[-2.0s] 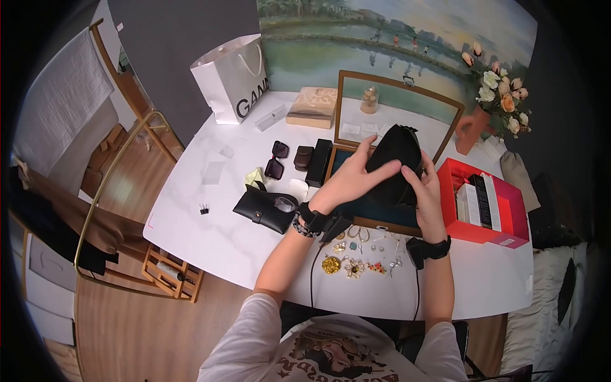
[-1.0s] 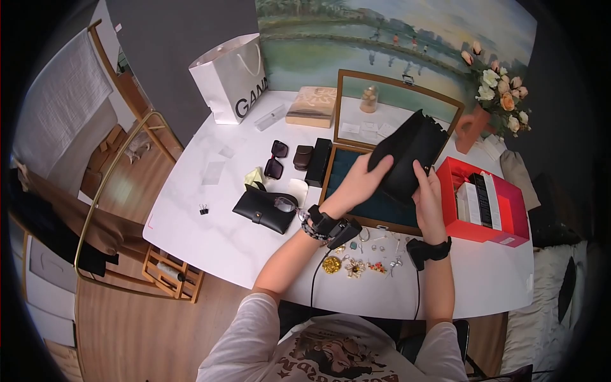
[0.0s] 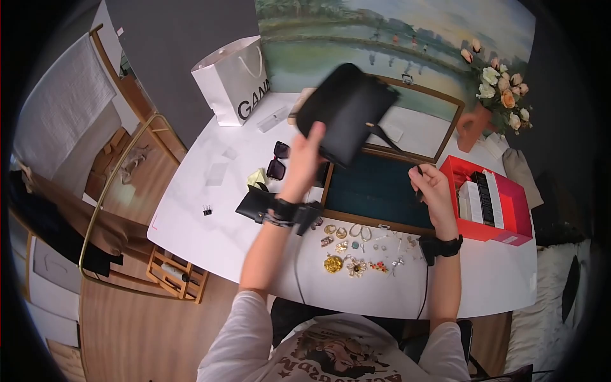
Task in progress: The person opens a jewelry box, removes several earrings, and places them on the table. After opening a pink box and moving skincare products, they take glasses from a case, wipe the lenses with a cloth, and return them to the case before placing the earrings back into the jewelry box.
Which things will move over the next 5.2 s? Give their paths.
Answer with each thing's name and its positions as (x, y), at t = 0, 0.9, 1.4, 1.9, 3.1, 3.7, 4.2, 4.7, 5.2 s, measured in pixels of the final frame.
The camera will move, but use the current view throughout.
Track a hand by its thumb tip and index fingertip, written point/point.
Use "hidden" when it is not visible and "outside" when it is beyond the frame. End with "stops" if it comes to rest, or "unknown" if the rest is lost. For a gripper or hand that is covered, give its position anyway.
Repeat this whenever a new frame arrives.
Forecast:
black leather glasses pouch with strap: (346, 112) (258, 157) stops
small brown snap case: (305, 158) (305, 158) (310, 149) (360, 131) (402, 178) (397, 185) (382, 173) (379, 156) (386, 164)
left hand: (321, 124)/(328, 131) (257, 150)/(244, 131) (313, 155)/(298, 148) (361, 138)/(348, 114) (403, 196)/(407, 161) (397, 205)/(408, 171) (385, 191)/(386, 165) (387, 169)/(393, 157) (397, 187)/(400, 168)
right hand: (413, 169)/(410, 174) (405, 171)/(398, 177) (397, 176)/(392, 183) (400, 169)/(393, 166) (413, 173)/(409, 169) (410, 191)/(405, 183) (414, 181)/(416, 179) (419, 167)/(414, 168) (408, 176)/(411, 173)

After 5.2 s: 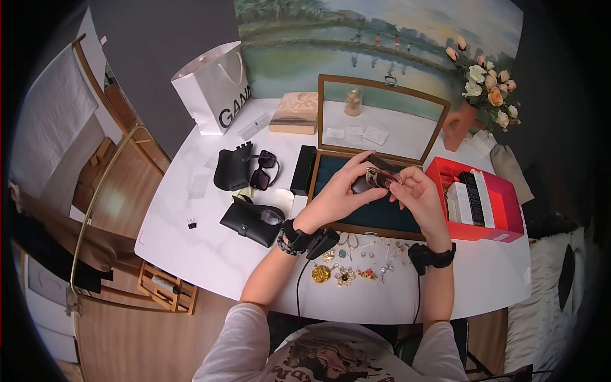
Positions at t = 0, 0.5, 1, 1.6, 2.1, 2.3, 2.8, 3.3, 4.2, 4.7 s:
small brown snap case: (369, 174) (363, 169) (377, 170) (378, 168) (380, 188) (384, 182) (291, 123) (290, 143) stops
folding wire-frame glasses: (382, 179) (399, 173) (410, 170) (427, 176) (394, 194) (393, 195) (297, 133) (298, 137) (298, 142) (300, 153)
left hand: (382, 196)/(384, 176) (377, 191)/(370, 172) (381, 194)/(379, 177) (382, 182)/(383, 156) (385, 178)/(393, 169) (384, 181)/(390, 181) (287, 119)/(286, 122) (291, 139)/(275, 138) (293, 151)/(281, 149) (295, 160)/(286, 160)
right hand: (393, 184)/(396, 180) (422, 164)/(418, 158) (384, 186)/(387, 171) (419, 170)/(417, 162) (381, 191)/(379, 184) (378, 195)/(379, 189) (397, 178)/(400, 160) (390, 186)/(391, 167) (388, 189)/(385, 171) (390, 187)/(387, 170)

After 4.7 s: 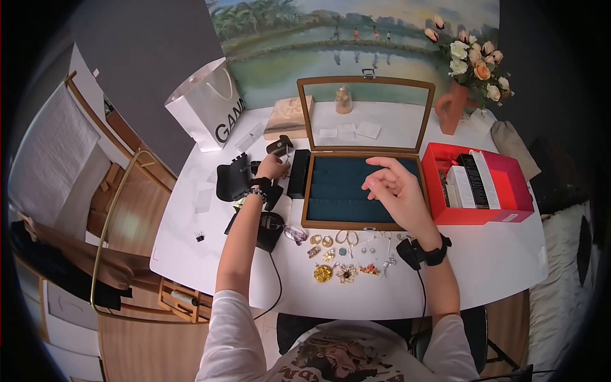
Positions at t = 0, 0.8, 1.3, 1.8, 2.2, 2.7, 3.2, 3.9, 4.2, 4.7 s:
long black hard glasses case: (299, 173) (297, 172) (358, 153) (366, 154) (380, 168) (354, 146) (380, 151) (357, 151) (346, 147) (353, 161)
dark-framed eyeglasses: hidden hidden hidden hidden hidden (373, 160) (380, 159) (392, 158) (393, 158) (398, 158)
left hand: (290, 165)/(282, 166) (306, 172)/(286, 180) (351, 158)/(344, 150) (378, 199)/(351, 131) (388, 225)/(358, 140) (322, 151)/(351, 148) (369, 181)/(369, 140) (328, 150)/(373, 150) (280, 161)/(354, 138) (317, 154)/(349, 137)
right hand: (371, 180)/(367, 164) (370, 184)/(365, 171) (372, 168)/(371, 159) (379, 165)/(376, 161) (384, 161)/(383, 149) (371, 174)/(371, 154) (375, 176)/(380, 173) (400, 156)/(394, 164) (400, 156)/(390, 159) (407, 156)/(396, 166)

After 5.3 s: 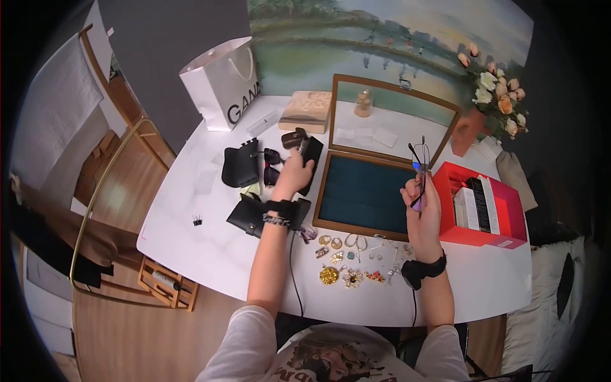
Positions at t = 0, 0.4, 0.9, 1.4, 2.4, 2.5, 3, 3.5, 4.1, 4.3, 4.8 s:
long black hard glasses case: (308, 160) (312, 175) stops
dark-framed eyeglasses: (420, 174) (367, 186) (316, 170) (319, 171) (313, 176) stops
long white skincare box: (491, 203) (491, 203) (491, 203) (491, 203) (491, 203) (491, 203) (491, 203) (489, 206) (498, 201) (518, 185) (489, 273)
left hand: (311, 161)/(296, 152) (315, 175)/(309, 171) (305, 158)/(305, 163) (318, 169)/(311, 160) (383, 234)/(380, 217) (385, 242)/(383, 227) (385, 243)/(380, 231) (471, 245)/(483, 218) (473, 231)/(477, 208) (472, 225)/(474, 204) (471, 217)/(473, 198)
right hand: (429, 174)/(418, 182) (378, 185)/(361, 184) (317, 169)/(312, 170) (320, 174)/(322, 176) (414, 225)/(409, 223) (415, 226)/(409, 224) (421, 230)/(415, 228) (486, 185)/(487, 179) (492, 178)/(502, 172) (524, 165)/(536, 159) (489, 251)/(497, 238)

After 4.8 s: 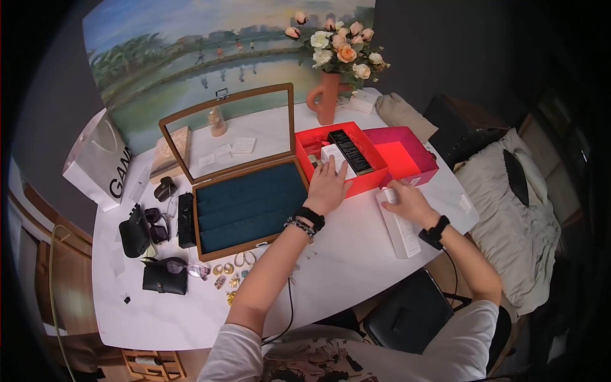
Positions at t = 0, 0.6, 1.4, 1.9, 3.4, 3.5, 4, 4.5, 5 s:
long white skincare box: (399, 223) (401, 216) (404, 200) stops
long black skincare box: (350, 152) (345, 146) (387, 211) (389, 225) (383, 205) stops
short white skincare box: (337, 159) (337, 159) (337, 158) (348, 140) (378, 239) stops
small cream cosmetic box: hidden hidden hidden hidden (328, 168) (330, 167) (335, 166) (339, 157) (363, 244)
small brown cosmetic box: hidden hidden hidden hidden hidden hidden hidden (321, 168) (349, 249)
left hand: (349, 181)/(343, 162) (349, 183)/(344, 162) (349, 168)/(341, 153) (357, 151)/(343, 127) (329, 181)/(318, 163) (329, 180)/(319, 165) (331, 177)/(317, 162) (328, 160)/(320, 147) (351, 239)/(346, 228)
right hand: (386, 203)/(390, 187) (342, 152)/(339, 138) (387, 210)/(385, 178) (385, 229)/(394, 192) (328, 169)/(332, 162) (328, 169)/(334, 162) (330, 168)/(334, 161) (344, 148)/(345, 146) (359, 233)/(357, 222)

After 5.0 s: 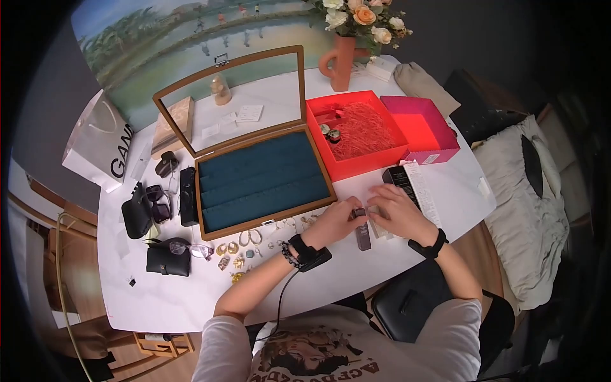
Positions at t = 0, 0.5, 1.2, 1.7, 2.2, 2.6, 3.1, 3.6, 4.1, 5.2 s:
small cosmetic bottle: (334, 137) (334, 137) (338, 131) (360, 132) (372, 200) (374, 200) (363, 207) (363, 207) (363, 207) hidden
small cosmetic bottle: (325, 130) (325, 130) hidden hidden (362, 202) (366, 207) (355, 213) (355, 213) (355, 213) hidden
red ribbon bow: (329, 115) (329, 115) (329, 115) (329, 115) (329, 115) (329, 115) (334, 112) (326, 106) (377, 115) (352, 187)
left hand: (365, 221)/(360, 207) (376, 239)/(374, 207) (329, 133)/(324, 128) (332, 129)/(323, 122) (362, 204)/(356, 199) (363, 211)/(357, 204) (352, 189)/(350, 164) (346, 193)/(350, 170) (341, 193)/(346, 170) (241, 214)/(240, 209)
right hand: (374, 215)/(372, 202) (381, 222)/(378, 200) (337, 136)/(339, 131) (358, 138)/(367, 133) (376, 209)/(376, 203) (377, 201)/(375, 192) (341, 105)/(349, 103) (329, 102)/(337, 110) (396, 109)/(393, 106) (278, 195)/(287, 197)

